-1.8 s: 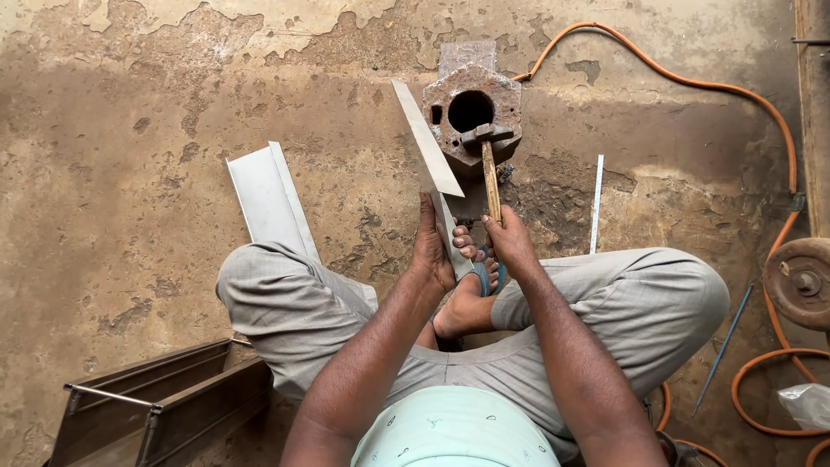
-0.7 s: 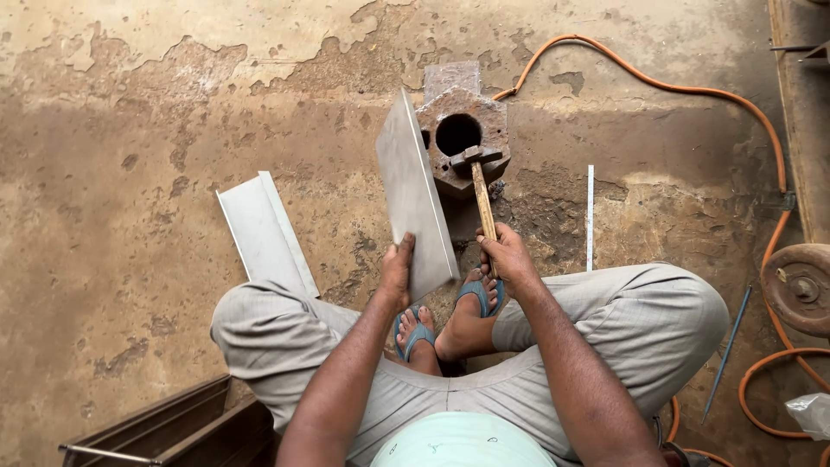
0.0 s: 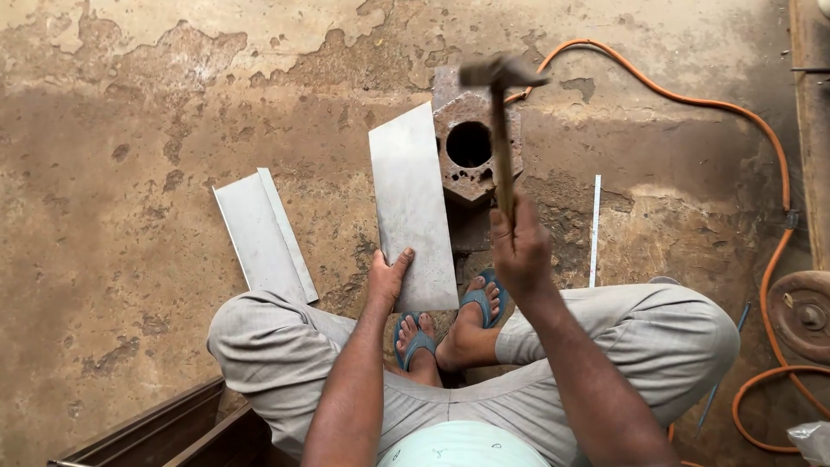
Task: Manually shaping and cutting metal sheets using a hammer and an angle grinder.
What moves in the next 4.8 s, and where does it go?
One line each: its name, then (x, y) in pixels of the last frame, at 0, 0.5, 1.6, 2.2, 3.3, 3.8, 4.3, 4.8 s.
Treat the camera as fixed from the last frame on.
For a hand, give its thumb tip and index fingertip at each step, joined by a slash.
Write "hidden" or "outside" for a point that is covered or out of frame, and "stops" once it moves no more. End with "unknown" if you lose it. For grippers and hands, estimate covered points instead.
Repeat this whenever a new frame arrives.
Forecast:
flanged steel sheet with slanted end: (412, 210) (412, 211) (412, 201) (410, 195) (411, 189) stops
wooden-handled hammer: (501, 130) (479, 149) (507, 140) (491, 142) (461, 189) (478, 164) (464, 176) (460, 189)
left hand: (412, 249)/(395, 254) (410, 248)/(394, 252) (407, 236)/(391, 244) (404, 229)/(389, 239) (404, 224)/(389, 232) stops
right hand: (499, 212)/(500, 203) (486, 208)/(492, 218) (492, 206)/(492, 209) (492, 218)/(492, 227) (476, 237)/(486, 244) (484, 235)/(487, 234) (476, 235)/(485, 245) (476, 237)/(486, 245)

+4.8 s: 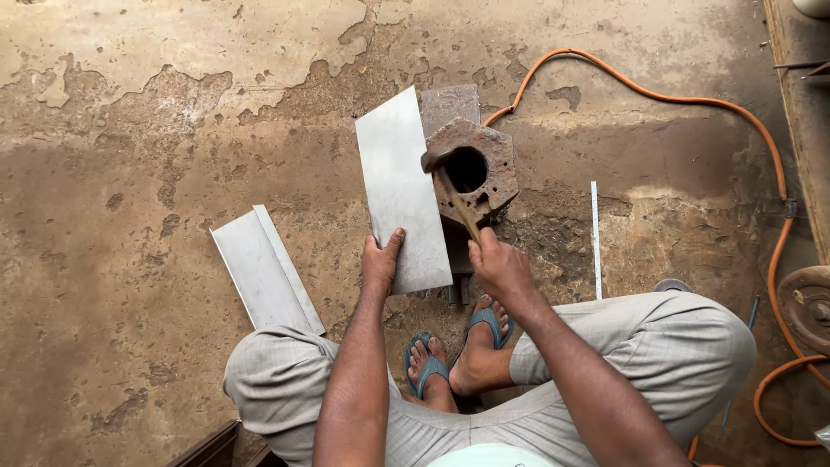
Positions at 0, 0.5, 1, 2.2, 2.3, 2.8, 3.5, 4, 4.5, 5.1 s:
flanged steel sheet with slanted end: (402, 195) (402, 189) (403, 188) (404, 176) (402, 177) (399, 177) (399, 208) (409, 216) (409, 225) (408, 271)
wooden-handled hammer: (453, 195) (489, 165) (468, 171) (472, 175) (476, 176) (488, 219) (481, 228) (475, 230) (476, 230) (494, 216)
left hand: (400, 230)/(384, 240) (399, 225)/(385, 235) (400, 222)/(385, 232) (402, 215)/(384, 220) (398, 213)/(383, 223) (397, 214)/(385, 225) (389, 236)/(430, 243) (399, 247)/(441, 247) (404, 261)/(449, 267) (426, 322)/(466, 320)
right hand: (472, 241)/(483, 249) (486, 236)/(488, 241) (482, 237)/(489, 247) (482, 241)/(491, 244) (486, 242)/(490, 242) (493, 273)/(498, 284) (479, 284)/(485, 280) (475, 289)/(481, 272) (480, 286)/(484, 267) (488, 267)/(494, 271)

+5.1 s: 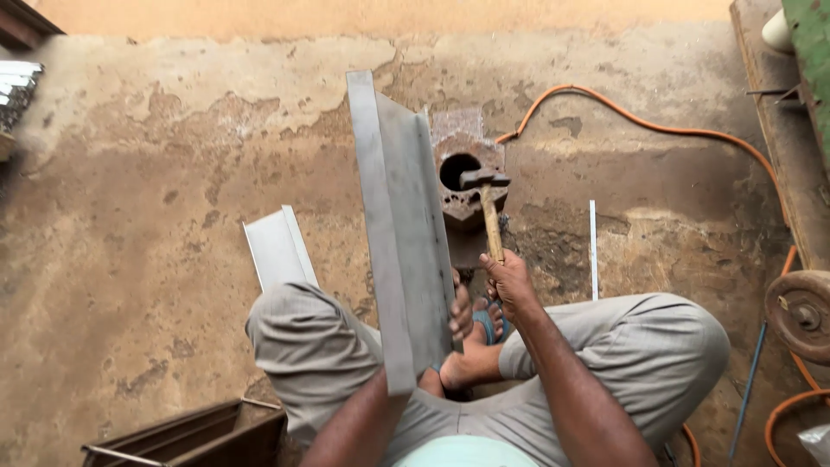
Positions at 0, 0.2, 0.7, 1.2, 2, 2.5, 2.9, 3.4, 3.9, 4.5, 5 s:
flanged steel sheet with slanted end: (407, 236) (430, 247) (448, 268) (459, 230) (419, 235) (404, 233) (422, 244) (419, 271) (409, 262) (417, 210) (467, 113)
wooden-handled hammer: (489, 210) (518, 165) (537, 188) (574, 176) (534, 186) (564, 179) (563, 256) (537, 251) (519, 240) (514, 251) (542, 258)
left hand: (420, 284)/(453, 281) (425, 303)/(464, 300) (450, 305)/(483, 322) (405, 252)/(388, 228) (377, 210)/(377, 212) (367, 202)/(361, 204) (397, 211)/(386, 206) (432, 238)/(425, 227) (397, 227)/(358, 194) (403, 237)/(400, 218) (489, 151)/(467, 115)
right hand: (483, 254)/(489, 260) (497, 210)/(492, 206) (496, 222)/(508, 221) (499, 227)/(519, 217) (473, 269)/(489, 251) (497, 263)/(511, 246) (511, 252)/(498, 237) (477, 272)/(478, 240) (484, 260)/(482, 252) (482, 261)/(484, 250) (515, 265)/(520, 260)

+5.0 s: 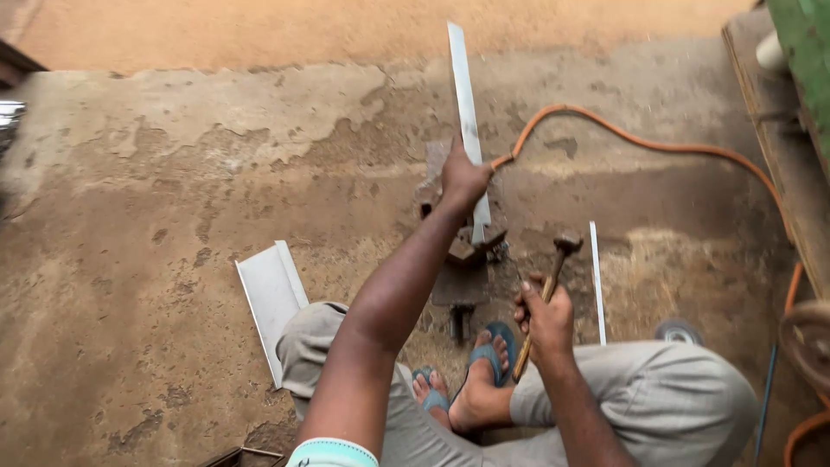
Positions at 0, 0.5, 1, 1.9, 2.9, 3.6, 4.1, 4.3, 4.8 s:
flanged steel sheet with slanted end: (467, 127) (481, 129) (482, 129) (476, 129) (481, 140) (475, 133) (473, 129) stops
wooden-handled hammer: (554, 276) (530, 282) (517, 276) (510, 252) (499, 242) (500, 241) (509, 240) (502, 237) (512, 239)
left hand: (493, 165)/(467, 129) (503, 157)/(468, 140) (511, 150)/(473, 123) (504, 144)/(464, 124) (510, 148)/(466, 130) (505, 146)/(466, 129) stops
right hand: (527, 285)/(531, 278) (510, 289)/(512, 280) (503, 287)/(498, 277) (502, 264)/(503, 257) (498, 257)/(497, 255) (497, 259)/(498, 256) (503, 254)/(503, 251) (495, 254)/(499, 252) (499, 257)/(500, 260)

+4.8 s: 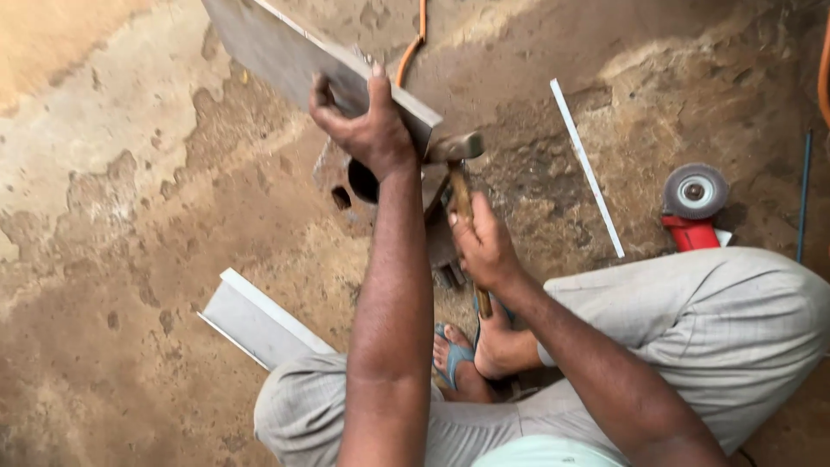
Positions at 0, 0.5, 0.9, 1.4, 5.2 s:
flanged steel sheet with slanted end: (318, 67) (289, 81) (307, 159) (313, 167) (405, 194)
wooden-handled hammer: (459, 185) (476, 194) (492, 210) (512, 213) hidden
left hand: (378, 75)/(317, 77) (333, 109)/(285, 84) (302, 200)/(285, 176) (286, 202)/(298, 181) (406, 268)/(377, 250)
right hand: (454, 219)/(457, 217) (476, 219)/(485, 217) (491, 227)/(498, 223) (504, 222)/(509, 222) unknown

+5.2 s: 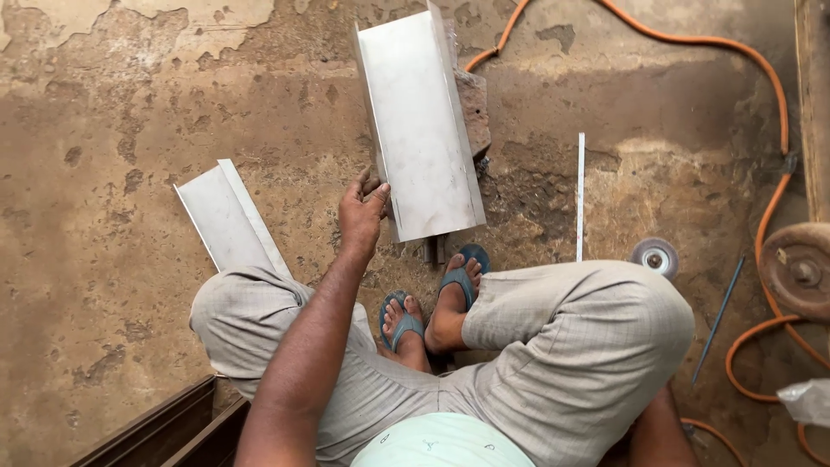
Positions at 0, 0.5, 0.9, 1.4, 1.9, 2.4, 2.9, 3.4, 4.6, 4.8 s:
flanged steel sheet with slanted end: (418, 127) (421, 93) (433, 70) (446, 85) (446, 85) (446, 85) (446, 85) (446, 85) (449, 39) outside
red and black angle grinder: hidden hidden (683, 193) outside outside (691, 88) (655, 40) (698, 5) (659, 50) (637, 73)
left hand: (386, 189)/(367, 169) (398, 176)/(377, 149) (395, 108)/(386, 95) (422, 132)/(426, 109) (719, 230)/(746, 112) (648, 235)/(642, 140) (618, 173)/(615, 125) (631, 180)/(630, 153) (403, 79)/(384, 75) (453, 57)/(421, 15)

